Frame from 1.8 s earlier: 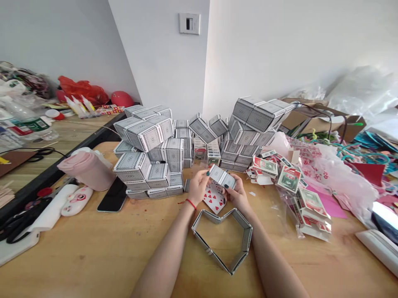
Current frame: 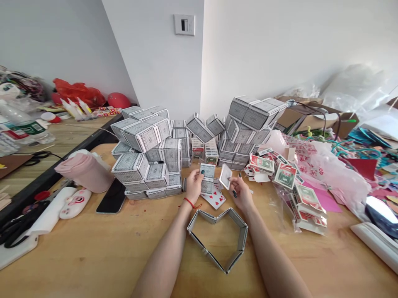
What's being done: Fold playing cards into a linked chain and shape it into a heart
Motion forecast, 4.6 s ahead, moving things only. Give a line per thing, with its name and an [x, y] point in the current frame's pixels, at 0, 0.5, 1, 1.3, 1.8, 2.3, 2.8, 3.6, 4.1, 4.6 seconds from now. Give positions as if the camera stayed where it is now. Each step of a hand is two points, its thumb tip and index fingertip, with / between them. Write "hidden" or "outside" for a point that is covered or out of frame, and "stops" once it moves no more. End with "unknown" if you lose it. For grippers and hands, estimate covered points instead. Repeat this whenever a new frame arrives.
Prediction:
short chain of folded grey cards: [207, 177] [203, 176] [205, 177] [208, 178] [208, 179] [209, 180] [212, 181] [214, 182] stops
left hand: [203, 174]/[203, 171] [198, 172]/[201, 171] [201, 171]/[203, 171] [203, 172]/[204, 170] [203, 173]/[203, 170] [203, 175]/[203, 171] [205, 176]/[205, 171] [209, 178]/[208, 173] [209, 178]/[209, 174] [208, 176]/[210, 178]
right hand: [236, 178]/[231, 181] [227, 184]/[227, 176] stops

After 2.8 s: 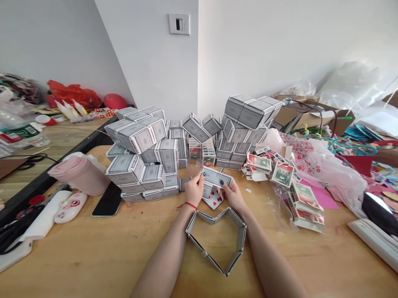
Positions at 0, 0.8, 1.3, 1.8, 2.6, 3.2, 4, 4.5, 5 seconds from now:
short chain of folded grey cards: [209, 181] [211, 183] [212, 183] [212, 182] [214, 181] [214, 187] [203, 179] [201, 179] [205, 181]
folded grey-backed card: [185, 184] [185, 184] [185, 184] [185, 184] [206, 180] [224, 178] [226, 174] [229, 179] [228, 180]
left hand: [203, 177]/[202, 171] [206, 178]/[205, 173] [207, 179]/[207, 174] [206, 176]/[207, 179] [192, 187]/[196, 180] [212, 180]/[218, 177] [198, 175]/[199, 173] [194, 173]/[198, 173] [198, 175]/[201, 173]
right hand: [223, 182]/[223, 186] [221, 183]/[223, 185] [221, 182]/[222, 185] [223, 181]/[224, 184] [225, 181]/[226, 186] [223, 183]/[221, 180] [229, 179]/[232, 172] [232, 178]/[231, 178] [227, 180]/[229, 177]

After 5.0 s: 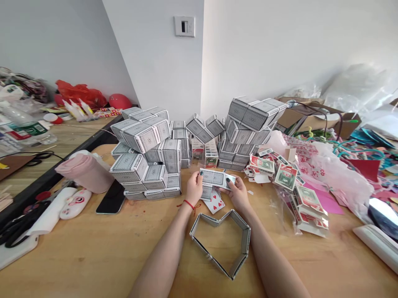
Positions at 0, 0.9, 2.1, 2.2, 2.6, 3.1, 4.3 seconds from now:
red hearts playing card: [215, 202] [215, 202] [215, 202] [215, 202] [215, 202] [215, 202] [236, 175]
left hand: [200, 175]/[203, 173] [199, 175]/[202, 172] [207, 178]/[211, 178] [208, 178]/[212, 179] [208, 178]/[212, 177] [200, 174]/[198, 166] [199, 174]/[196, 168]
right hand: [229, 181]/[232, 178] [230, 181]/[232, 179] [225, 182]/[226, 178] [226, 182]/[226, 179] [225, 182]/[228, 178] [219, 189]/[220, 187] [237, 179]/[240, 178]

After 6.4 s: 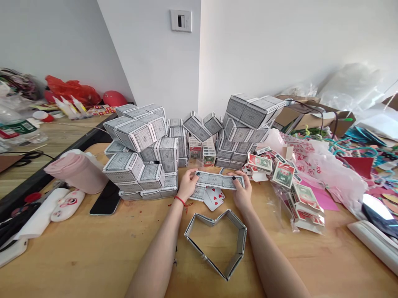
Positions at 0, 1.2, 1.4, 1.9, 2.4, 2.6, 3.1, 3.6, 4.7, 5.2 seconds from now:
red hearts playing card: [231, 182] [228, 183] [228, 183] [227, 181] [236, 175] [232, 182] [225, 181] stops
left hand: [199, 176]/[198, 171] [201, 177]/[199, 171] [202, 177]/[200, 171] [203, 177]/[201, 169] [196, 171]/[198, 184] [202, 176]/[211, 187] [207, 184]/[207, 179] stops
right hand: [234, 179]/[237, 174] [229, 180]/[230, 177] [228, 179]/[228, 177] [226, 183]/[229, 173] [250, 177]/[243, 177] [248, 178]/[237, 175] [224, 182]/[225, 178] [224, 181]/[228, 186] [229, 180]/[231, 184] [227, 180]/[229, 186]

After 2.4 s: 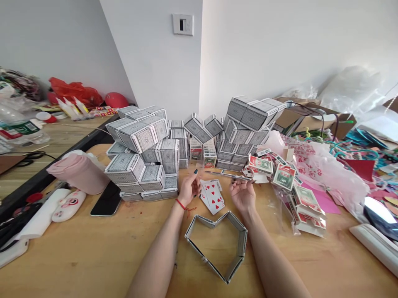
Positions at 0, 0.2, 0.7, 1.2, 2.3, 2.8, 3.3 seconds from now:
short chain of folded grey cards: [203, 185] [212, 183] [205, 178] stops
red hearts playing card: [237, 176] [233, 184] [226, 182] stops
left hand: [197, 173]/[199, 185] [203, 177]/[212, 188] [208, 185]/[208, 180] stops
right hand: [251, 179]/[244, 179] [249, 180]/[238, 177] [225, 184]/[226, 180] [224, 183]/[229, 187] [229, 181]/[232, 186] stops

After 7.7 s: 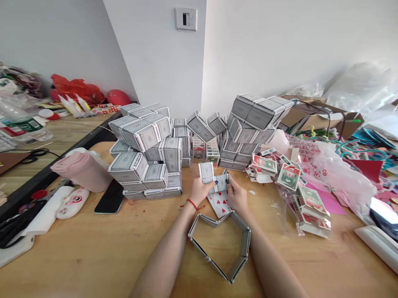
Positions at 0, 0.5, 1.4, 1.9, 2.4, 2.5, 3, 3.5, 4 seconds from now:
left hand: [216, 183]/[215, 179] [218, 182]/[217, 177] [216, 184]/[215, 179] [221, 185]/[219, 180] [220, 186]/[218, 180] [220, 186]/[218, 181] [219, 185]/[218, 183] [219, 183]/[219, 179] [206, 174]/[209, 172]
right hand: [228, 184]/[226, 177] [233, 178]/[230, 190] [229, 182]/[229, 199] [232, 179]/[229, 188] [228, 182]/[226, 190] [227, 182]/[226, 191] [228, 182]/[231, 194] [232, 181]/[231, 193] [219, 193]/[225, 187]

